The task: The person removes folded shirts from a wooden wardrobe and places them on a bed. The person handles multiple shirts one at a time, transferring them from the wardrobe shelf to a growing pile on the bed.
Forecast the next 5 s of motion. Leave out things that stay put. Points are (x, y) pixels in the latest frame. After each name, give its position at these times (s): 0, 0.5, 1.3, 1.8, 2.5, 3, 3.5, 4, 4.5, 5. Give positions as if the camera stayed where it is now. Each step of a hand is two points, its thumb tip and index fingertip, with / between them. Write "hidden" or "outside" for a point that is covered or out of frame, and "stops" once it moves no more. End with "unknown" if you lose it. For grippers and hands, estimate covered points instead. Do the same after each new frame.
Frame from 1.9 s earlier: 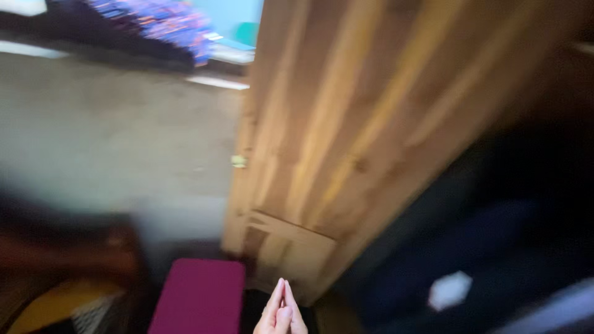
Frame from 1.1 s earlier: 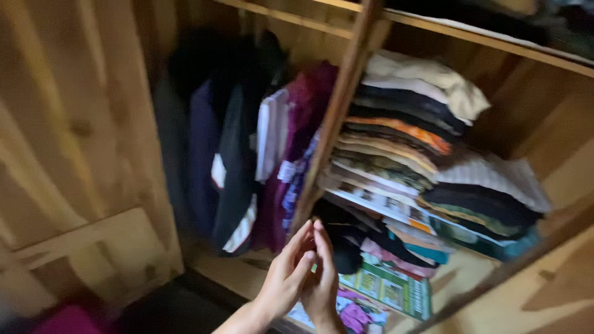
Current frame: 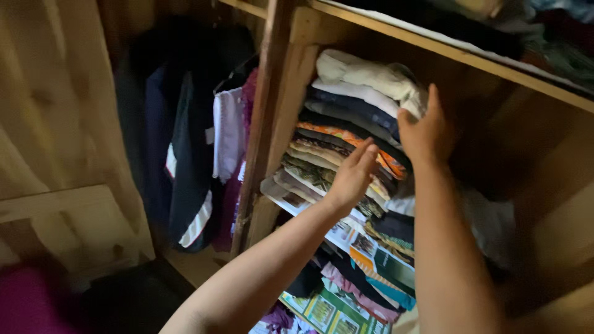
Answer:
cream collared shirt: (373, 76) (380, 83) (370, 164) (304, 242) outside outside outside outside outside outside
left hand: (373, 148)/(373, 140) (376, 153)/(382, 152) (367, 159)/(393, 166) (254, 197)/(274, 199) outside unknown
right hand: (402, 112)/(435, 85) (431, 107)/(432, 98) (449, 230)/(434, 210) (364, 256)/(360, 238) (163, 304)/(147, 314) outside outside outside outside (73, 307)/(85, 276)

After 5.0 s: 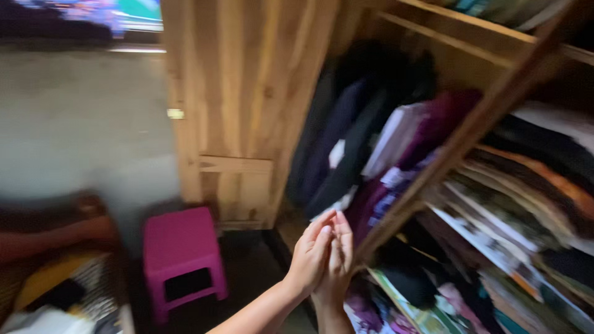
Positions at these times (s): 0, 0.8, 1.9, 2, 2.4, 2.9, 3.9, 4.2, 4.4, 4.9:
white embroidered shirt: (557, 122) (557, 122) (552, 202) (520, 206) (385, 220) (252, 264) outside outside outside outside
left hand: (327, 228)/(335, 214) (511, 189)/(513, 184) (556, 210)/(556, 188) (535, 204)/(536, 190) (393, 194)/(407, 188) (149, 262)/(196, 231) outside outside (39, 308)/outside (161, 243)/(139, 225)
right hand: (338, 233)/(335, 213) (571, 144)/outside (544, 235)/(548, 219) (518, 251)/(524, 229) (442, 242)/(426, 229) (302, 239)/(284, 229) (73, 300)/(76, 299) (65, 296)/(82, 279) (54, 295)/(61, 280) (167, 239)/(171, 217)

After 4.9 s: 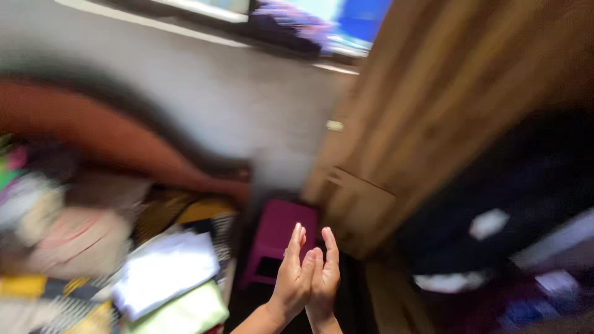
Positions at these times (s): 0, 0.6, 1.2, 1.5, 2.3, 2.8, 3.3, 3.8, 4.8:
blue patterned shirt with striped collar: outside outside outside outside outside outside outside (397, 319) (176, 258)
left hand: (313, 255)/(297, 226) outside/(548, 329) outside outside outside outside (535, 307)/(564, 313) (351, 275)/(381, 264) (133, 277)/(126, 266)
right hand: (315, 252)/(321, 230) outside outside outside outside outside outside (460, 331)/(453, 301) (209, 241)/(203, 235)

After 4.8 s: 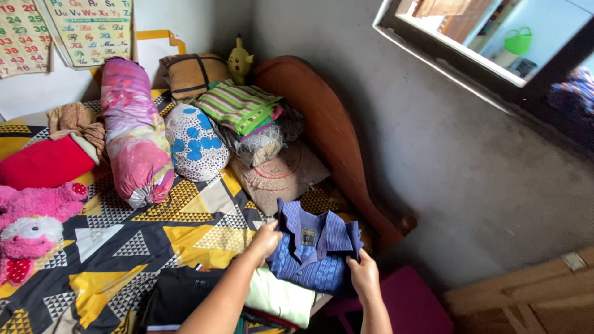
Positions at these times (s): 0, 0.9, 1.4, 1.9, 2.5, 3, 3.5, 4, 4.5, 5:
blue patterned shirt with striped collar: (316, 249) (319, 261) stops
left hand: (281, 234)/(281, 222) (474, 320)/(482, 309) outside unknown
right hand: (347, 257)/(344, 248) outside/(484, 315) outside unknown

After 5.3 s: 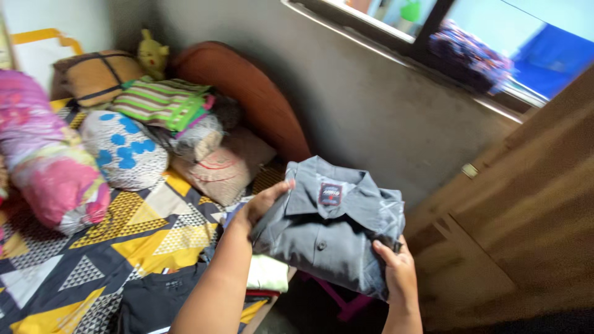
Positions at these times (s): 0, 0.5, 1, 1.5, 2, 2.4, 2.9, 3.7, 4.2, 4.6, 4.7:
gray collared shirt: (329, 227) (282, 201) (274, 195) (293, 202) stops
left hand: (293, 183)/(314, 190) (255, 193)/(257, 185) (249, 186)/(240, 178) (339, 198)/(341, 193) (489, 309)/(503, 310) outside outside outside outside outside outside
right hand: (377, 244)/(381, 228) (316, 202)/(318, 192) (301, 198)/(309, 188) (344, 200)/(343, 190) (501, 320)/(507, 307) outside unknown

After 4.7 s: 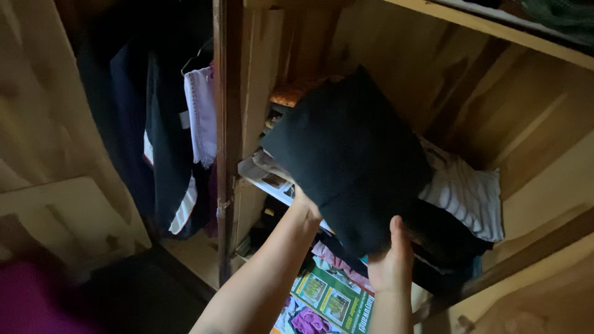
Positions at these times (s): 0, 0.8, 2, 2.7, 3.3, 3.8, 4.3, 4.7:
dark teal folded garment: (348, 160) (206, 247) outside outside outside stops
left hand: (311, 152)/(341, 148) (78, 223)/(159, 195) outside outside outside (199, 222)/(208, 204) (306, 158)/(311, 153) (301, 156)/(311, 154)
right hand: (400, 218)/(392, 208) (302, 245)/(289, 222) outside outside outside (204, 216)/(226, 191) (347, 137)/(360, 118) (358, 118)/(360, 115)

